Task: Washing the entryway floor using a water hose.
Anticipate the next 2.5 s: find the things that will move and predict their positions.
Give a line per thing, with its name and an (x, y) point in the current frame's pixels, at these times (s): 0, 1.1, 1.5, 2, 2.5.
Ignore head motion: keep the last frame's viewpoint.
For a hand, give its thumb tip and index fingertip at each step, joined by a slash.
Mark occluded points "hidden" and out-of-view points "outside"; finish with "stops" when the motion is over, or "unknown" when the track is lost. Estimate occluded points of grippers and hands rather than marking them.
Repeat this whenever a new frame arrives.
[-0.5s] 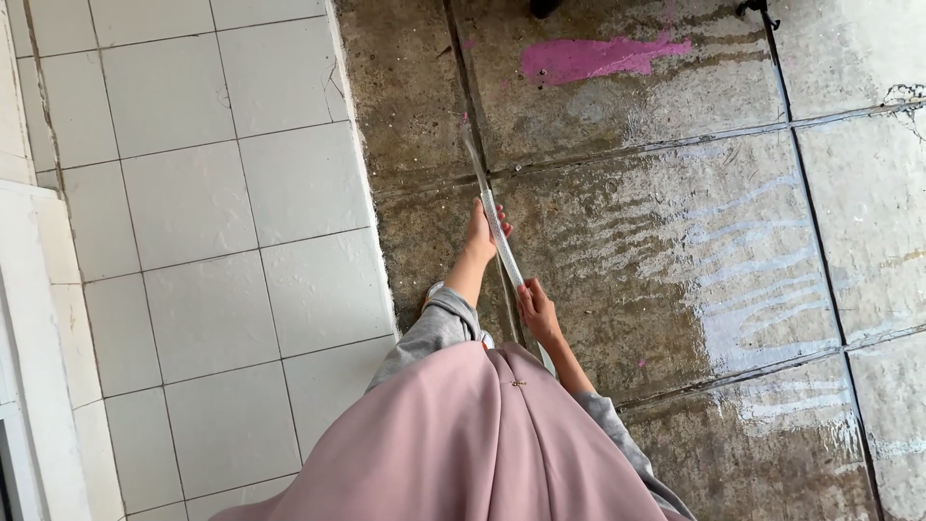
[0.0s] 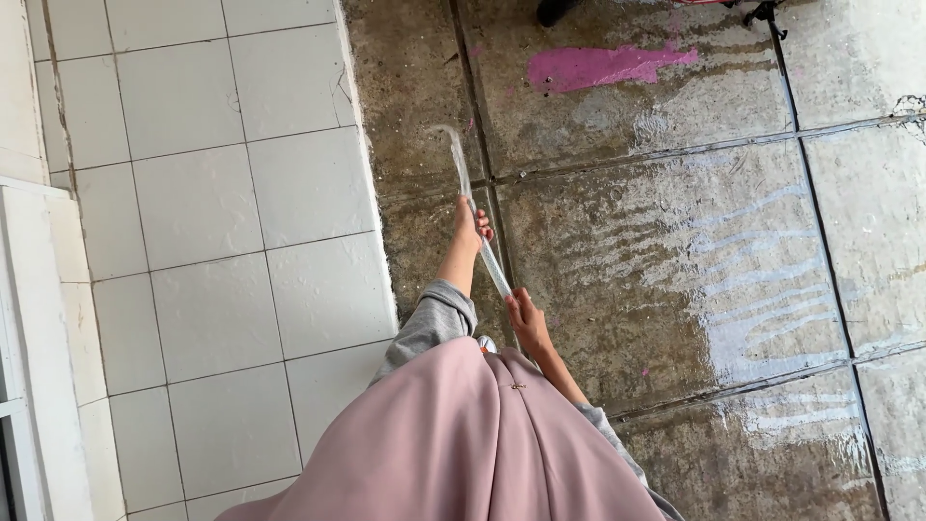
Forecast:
left hand: (462, 193)/(480, 213) (445, 195)/(470, 216) (449, 190)/(474, 212) (447, 185)/(470, 207) (464, 164)/(484, 190)
right hand: (508, 296)/(509, 299) (510, 293)/(511, 294) (510, 291)/(511, 294) (507, 288)/(508, 290) (512, 276)/(514, 280)

